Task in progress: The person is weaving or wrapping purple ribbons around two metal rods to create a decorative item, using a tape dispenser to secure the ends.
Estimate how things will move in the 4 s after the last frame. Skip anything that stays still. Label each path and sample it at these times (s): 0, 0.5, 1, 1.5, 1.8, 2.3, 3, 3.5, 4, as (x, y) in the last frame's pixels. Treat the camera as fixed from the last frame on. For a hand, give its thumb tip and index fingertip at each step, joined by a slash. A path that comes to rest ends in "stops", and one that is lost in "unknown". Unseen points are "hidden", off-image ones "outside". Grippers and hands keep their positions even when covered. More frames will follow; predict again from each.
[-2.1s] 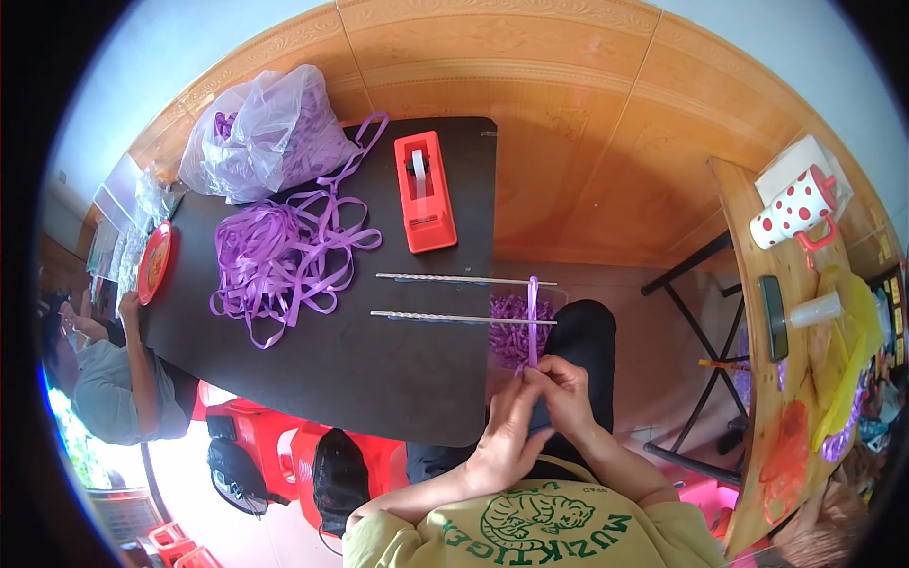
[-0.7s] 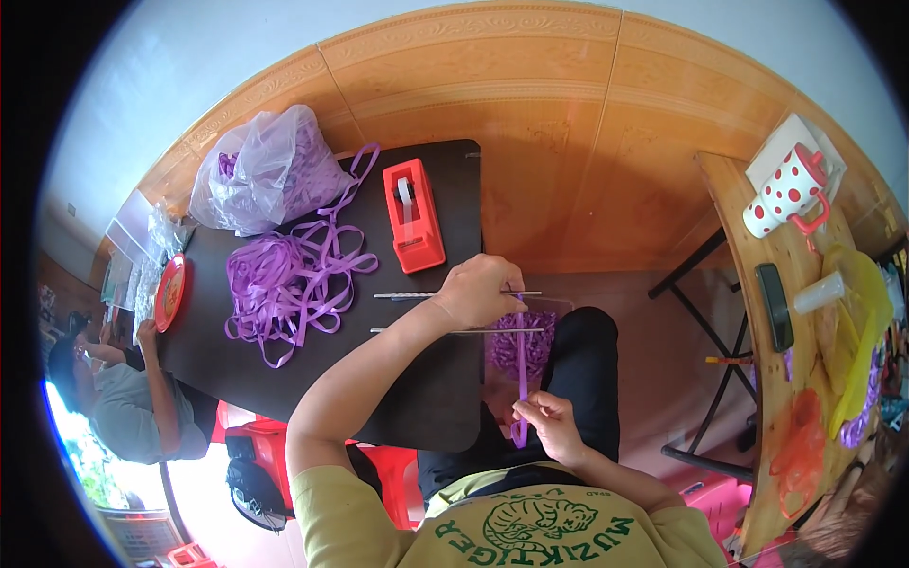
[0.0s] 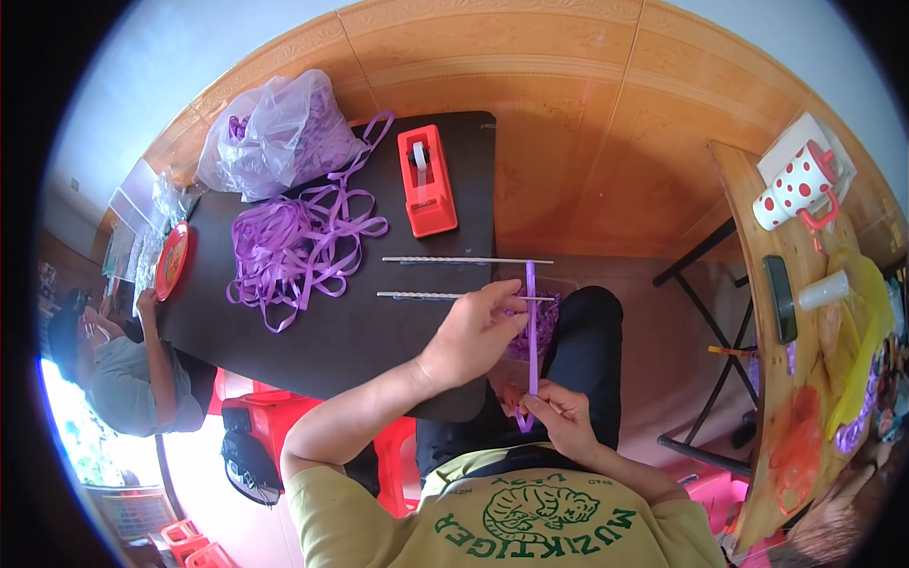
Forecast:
purple ribbon strip: (533, 348) (535, 347) (538, 349) (543, 344) (545, 350) (536, 347) (536, 336) (546, 284) (534, 247)
left hand: (521, 321)/(519, 284) (535, 353)/(541, 343) (544, 362)/(546, 364) (546, 356)/(543, 365) (547, 357)/(547, 366) (543, 374)/(542, 383) (540, 384)/(542, 395) (522, 482)/(547, 444) (530, 386)/(533, 375)
right hand: (527, 402)/(525, 409) (532, 406)/(527, 410) (535, 411)/(527, 410) (526, 430)/(520, 430) (525, 450)/(521, 440) (552, 341)/(541, 323) (551, 374)/(537, 353) (556, 261)/(540, 256) (533, 218)/(527, 223)

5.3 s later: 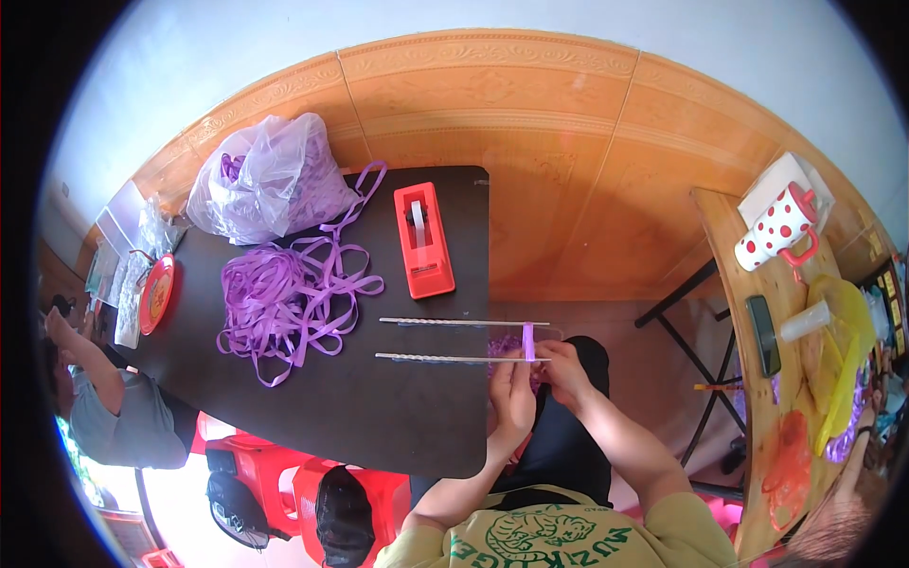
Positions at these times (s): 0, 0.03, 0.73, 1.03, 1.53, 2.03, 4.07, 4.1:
purple ribbon strip: (528, 344) (529, 344) (530, 372) (531, 376) (530, 319) (527, 339) (535, 344) (536, 343)
left hand: (526, 360)/(533, 355) (529, 365)/(536, 361) (529, 441)/(537, 435) (519, 450)/(528, 436) (534, 374)/(533, 358) (521, 326)/(508, 303) (531, 363)/(541, 356) (532, 363)/(542, 356)
right hand: (529, 351)/(522, 353) (533, 353)/(526, 355) (534, 415)/(525, 407) (534, 402)/(532, 392) (521, 297)/(523, 300) (522, 308)/(523, 312) (428, 246)/(432, 251) (427, 246)/(431, 250)

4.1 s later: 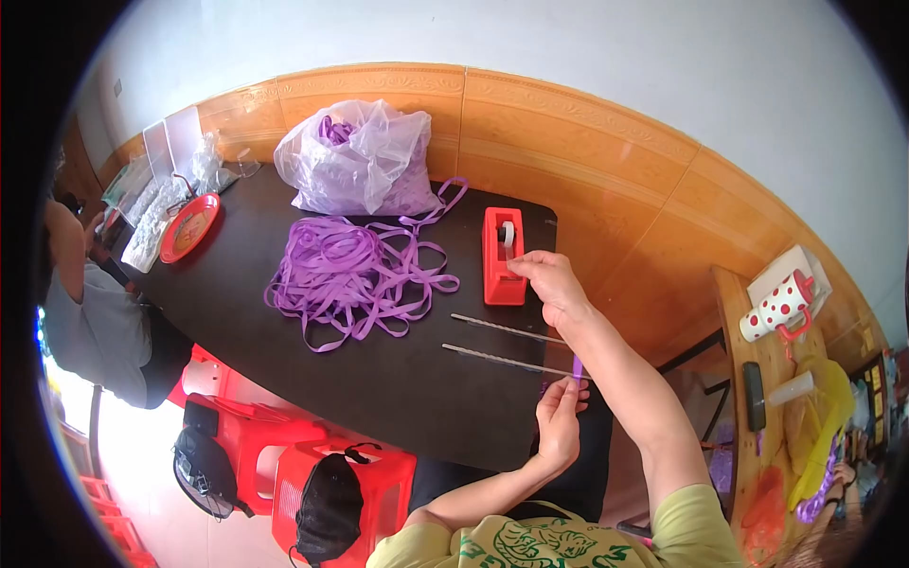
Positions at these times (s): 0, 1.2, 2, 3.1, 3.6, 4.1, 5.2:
left hand: (570, 383)/(579, 379) (570, 383)/(575, 381) (556, 358)/(568, 366) (560, 361)/(565, 370) (559, 362)/(563, 369) (555, 358)/(567, 370) (567, 371)/(567, 368)
right hand: (507, 263)/(508, 268) (589, 349)/(592, 352) (577, 366)/(585, 368) (600, 351)/(589, 355) (589, 362)/(582, 364) (572, 362)/(564, 365) (564, 360)/(553, 361)

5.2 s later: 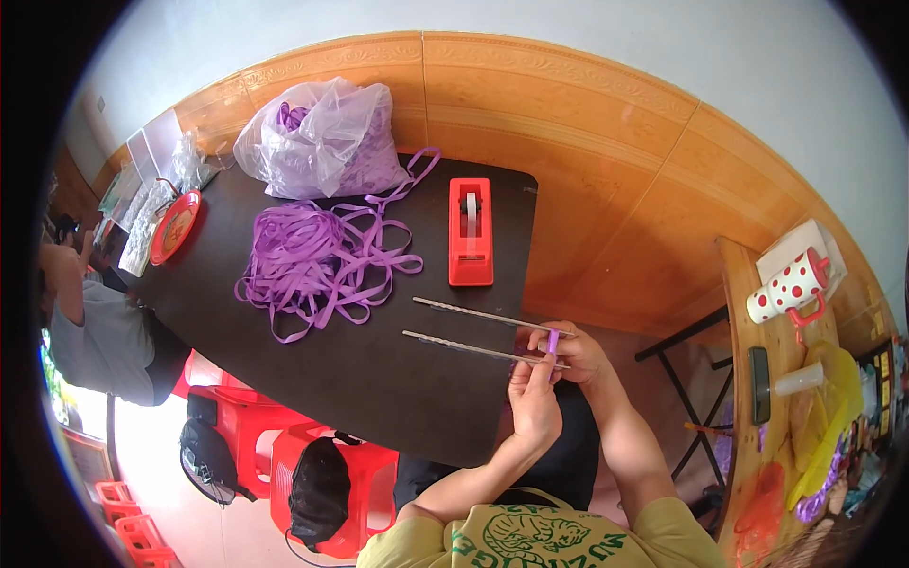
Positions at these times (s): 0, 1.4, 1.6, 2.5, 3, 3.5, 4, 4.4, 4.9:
purple ribbon strip: (552, 345) (557, 343) (554, 345) (555, 351) (555, 348) (554, 346) (552, 346) (553, 351) (599, 358)
left hand: (546, 357)/(546, 353) (556, 353)/(555, 351) (554, 351)/(554, 349) (556, 352)/(555, 347) (553, 355)/(555, 351) (548, 357)/(552, 353) (546, 359)/(553, 362) (554, 376)/(557, 371) (575, 462)/(580, 456)
right hand: (545, 343)/(533, 344) (564, 332)/(550, 332) (553, 336)/(545, 335) (547, 346)/(553, 343) (568, 349)/(565, 349) (576, 350)/(577, 344) (557, 350)/(567, 343) (582, 332)/(580, 313) (597, 344)/(605, 328)

